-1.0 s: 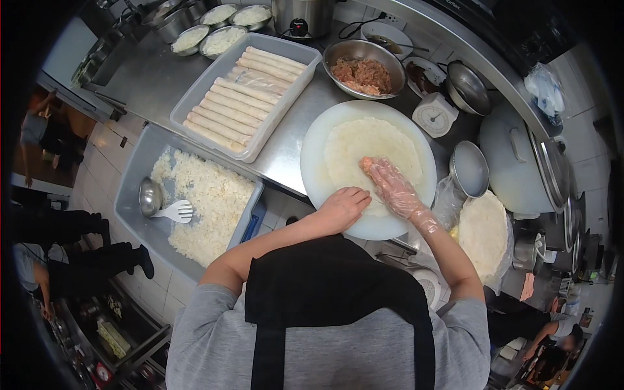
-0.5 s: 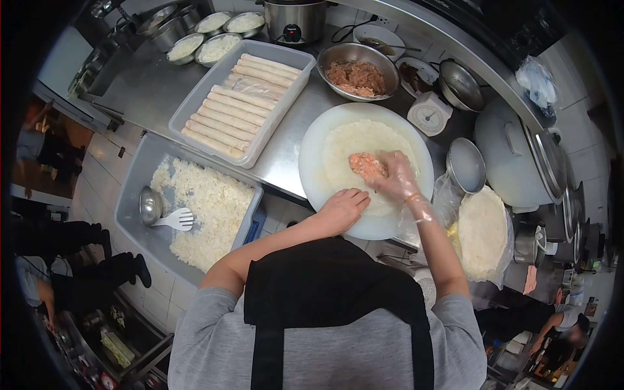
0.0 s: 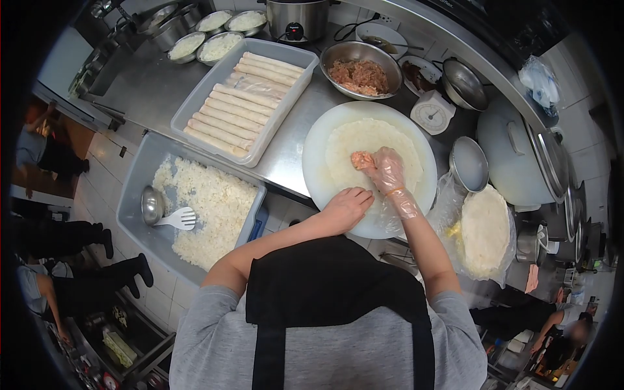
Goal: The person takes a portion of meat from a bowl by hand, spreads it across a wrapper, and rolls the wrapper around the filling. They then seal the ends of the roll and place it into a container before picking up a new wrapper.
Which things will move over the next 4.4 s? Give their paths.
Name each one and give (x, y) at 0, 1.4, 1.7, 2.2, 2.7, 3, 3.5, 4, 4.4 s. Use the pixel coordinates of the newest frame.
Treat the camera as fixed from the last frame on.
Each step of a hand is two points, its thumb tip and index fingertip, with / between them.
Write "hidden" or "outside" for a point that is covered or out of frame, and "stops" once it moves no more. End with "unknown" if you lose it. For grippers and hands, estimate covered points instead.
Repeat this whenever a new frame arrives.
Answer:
portion of pink minced meat: (364, 161) (351, 159) (346, 157) (351, 160) (345, 157) (343, 157) (345, 157) (352, 161) (349, 159)
left hand: (361, 216)/(373, 198) (341, 205)/(348, 185) (341, 205)/(347, 185) (336, 197)/(341, 178) (336, 177)/(332, 130) (336, 177)/(330, 126) (332, 176)/(324, 122) (336, 179)/(336, 122) (337, 182)/(335, 126)
right hand: (362, 169)/(374, 163) (354, 170)/(361, 161) (345, 166)/(354, 159) (355, 167)/(359, 159) (347, 163)/(351, 159) (339, 161)/(343, 155) (332, 160)/(337, 153) (362, 175)/(365, 158) (342, 161)/(346, 157)

